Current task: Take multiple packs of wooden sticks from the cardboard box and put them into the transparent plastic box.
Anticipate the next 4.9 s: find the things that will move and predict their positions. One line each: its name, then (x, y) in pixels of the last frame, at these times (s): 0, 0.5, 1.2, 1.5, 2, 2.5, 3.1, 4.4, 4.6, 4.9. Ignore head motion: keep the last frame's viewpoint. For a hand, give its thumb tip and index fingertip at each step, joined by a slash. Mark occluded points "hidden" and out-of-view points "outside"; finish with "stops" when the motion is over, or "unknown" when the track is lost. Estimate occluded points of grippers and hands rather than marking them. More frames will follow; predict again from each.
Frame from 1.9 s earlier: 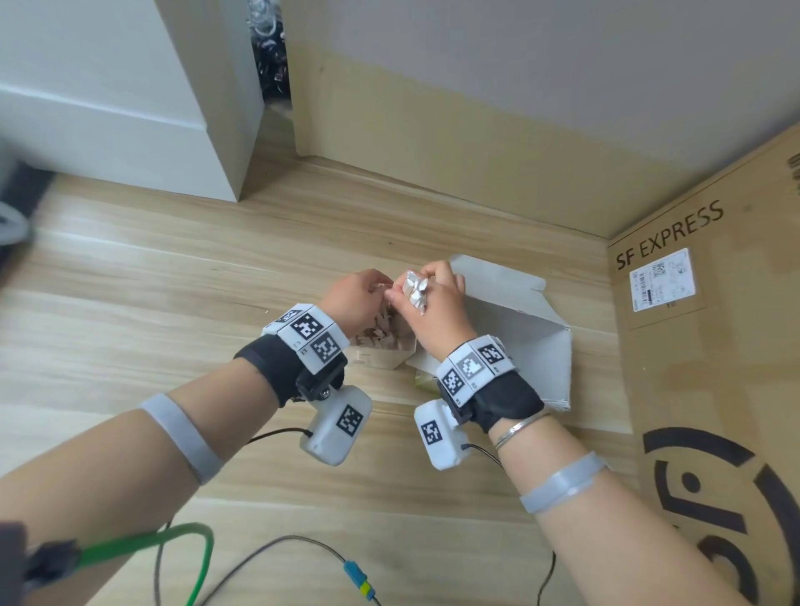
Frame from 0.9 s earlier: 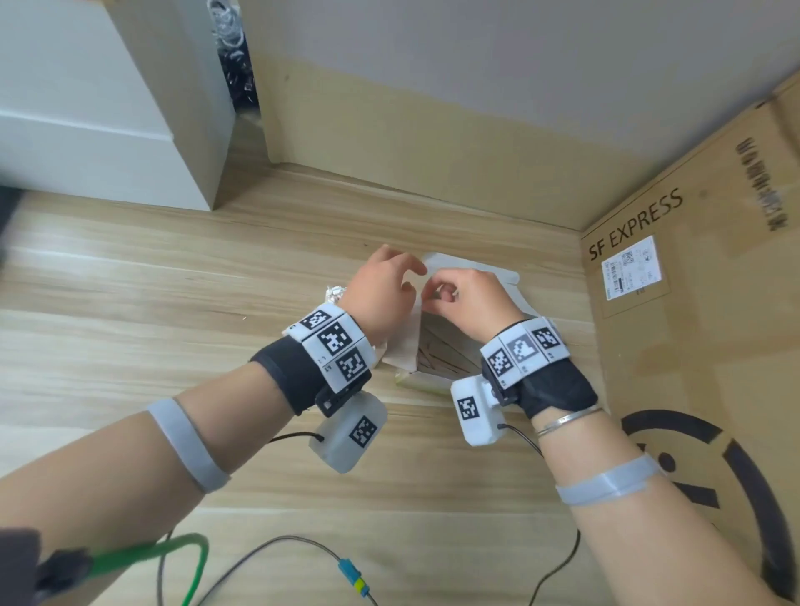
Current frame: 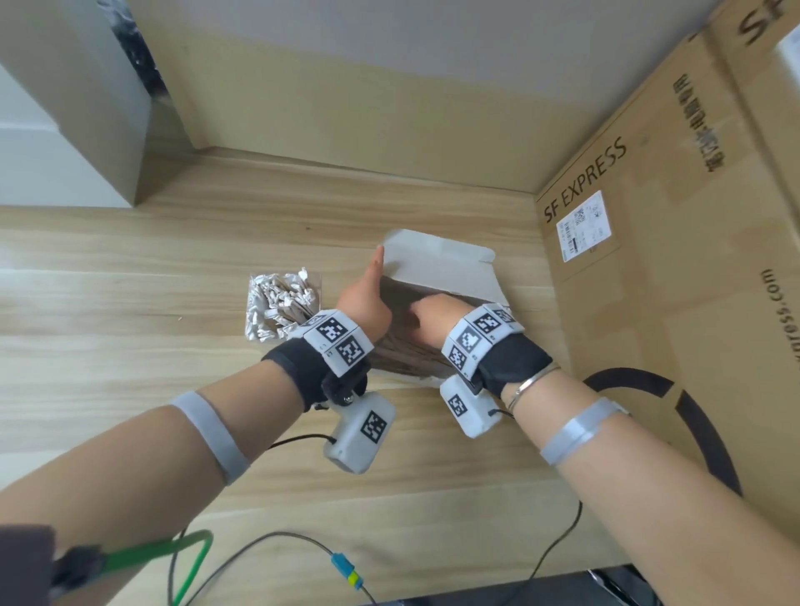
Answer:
white cardboard box: (419, 312) (425, 307) (408, 305) (406, 304) (411, 304) (413, 299) (416, 289) (420, 301) stops
left hand: (368, 310)/(379, 241) (368, 312)/(392, 268) (356, 313)/(380, 269) (355, 314)/(380, 273) (357, 313)/(381, 272) (358, 309)/(380, 271) (356, 304)/(377, 272) (359, 306)/(381, 267) (359, 305)/(381, 266) (356, 302)/(379, 254)
right hand: (409, 327)/(411, 321) (410, 333)/(411, 320) (413, 330)/(415, 331) (406, 334)/(408, 329) (390, 321)/(391, 307) (392, 320)/(397, 319) (403, 311)/(399, 308) unknown

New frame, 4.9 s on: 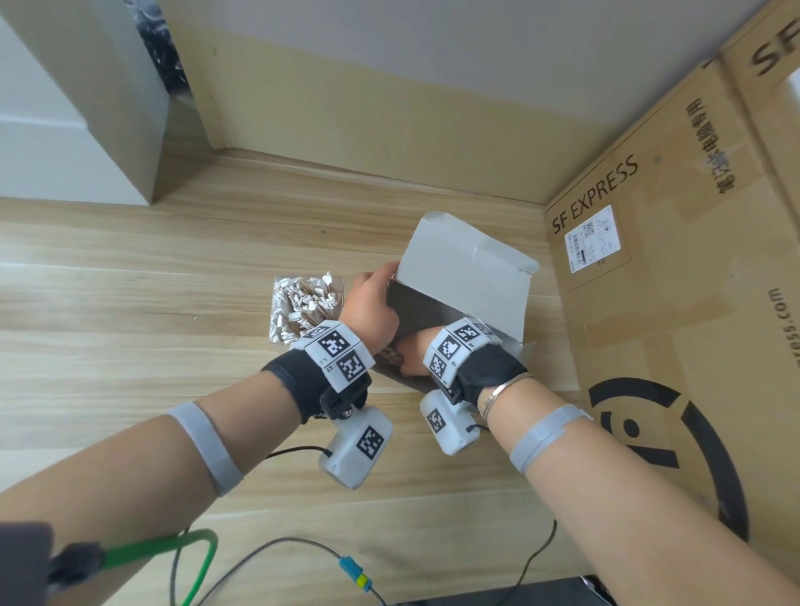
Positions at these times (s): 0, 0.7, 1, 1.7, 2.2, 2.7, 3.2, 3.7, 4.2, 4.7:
white cardboard box: (450, 310) (431, 326) (422, 325) (403, 318) stops
bundle of wooden sticks: hidden (429, 288) (445, 291) (468, 274) (472, 264) (464, 260) (398, 233) (338, 272) (320, 308) hidden
left hand: (377, 308)/(399, 260) (375, 322)/(380, 264) (373, 326)/(392, 264) (454, 346)/(450, 294) (443, 313)/(441, 316) (431, 320)/(432, 306) (326, 278)/(354, 246) (316, 279)/(321, 269) (313, 271)/(321, 271) (310, 278)/(323, 273)
right hand: (399, 355)/(402, 352) (401, 290)/(415, 305) (415, 247)/(425, 266) (467, 213)/(471, 242) (454, 235)/(461, 255) (430, 242)/(441, 274) (373, 204)/(373, 251) (312, 245)/(323, 282) (315, 276)/(316, 280) (320, 289)/(329, 254)

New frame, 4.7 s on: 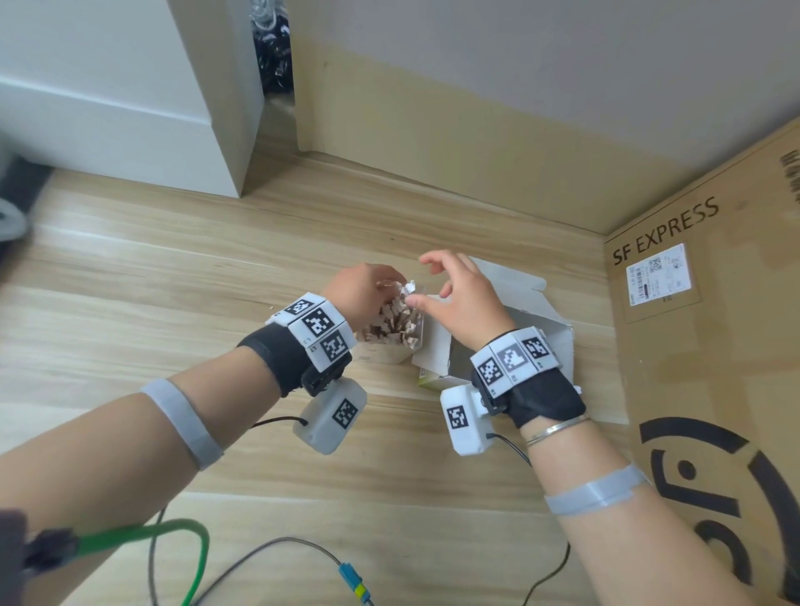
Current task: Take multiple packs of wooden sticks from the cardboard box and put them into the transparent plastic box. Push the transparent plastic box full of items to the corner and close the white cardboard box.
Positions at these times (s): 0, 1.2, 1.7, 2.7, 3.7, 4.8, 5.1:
transparent plastic box of sticks: (394, 330) (400, 319) (398, 319) (367, 160) (363, 176) stops
white cardboard box: (506, 327) (506, 327) (506, 327) (506, 327) (506, 327) (518, 352) (523, 355)
left hand: (395, 284)/(403, 279) (419, 316)/(396, 276) (415, 297)/(397, 266) (352, 183)/(346, 119) (354, 164)/(355, 99) (479, 289)/(488, 244) (454, 317)/(468, 271)
right hand: (406, 295)/(415, 263) (391, 359)/(398, 278) (396, 352)/(400, 273) (374, 178)/(396, 112) (386, 183)/(412, 117) (502, 298)/(510, 258) (514, 321)/(523, 281)

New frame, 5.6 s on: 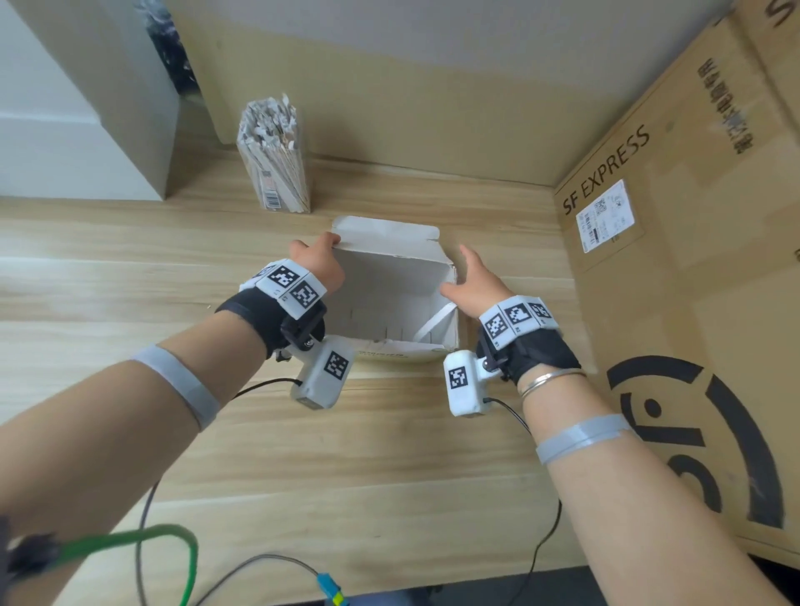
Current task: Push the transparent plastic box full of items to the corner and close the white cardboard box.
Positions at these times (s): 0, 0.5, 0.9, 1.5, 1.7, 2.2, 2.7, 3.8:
white cardboard box: (391, 294) (383, 281) (386, 279) (387, 261) (382, 257) (382, 278) (387, 278) (403, 177)
left hand: (325, 269)/(334, 240) (325, 265)/(327, 226) (350, 220)/(344, 175) (343, 224)/(335, 191) (313, 178)/(317, 175) (392, 296)/(396, 246) (381, 311)/(406, 248) (375, 189)/(357, 146)
right hand: (443, 286)/(462, 243) (452, 267)/(469, 216) (453, 257)/(458, 230) (451, 258)/(464, 220) (454, 258)/(445, 244) (452, 258)/(441, 251) (441, 253)/(433, 250) (434, 191)/(463, 179)

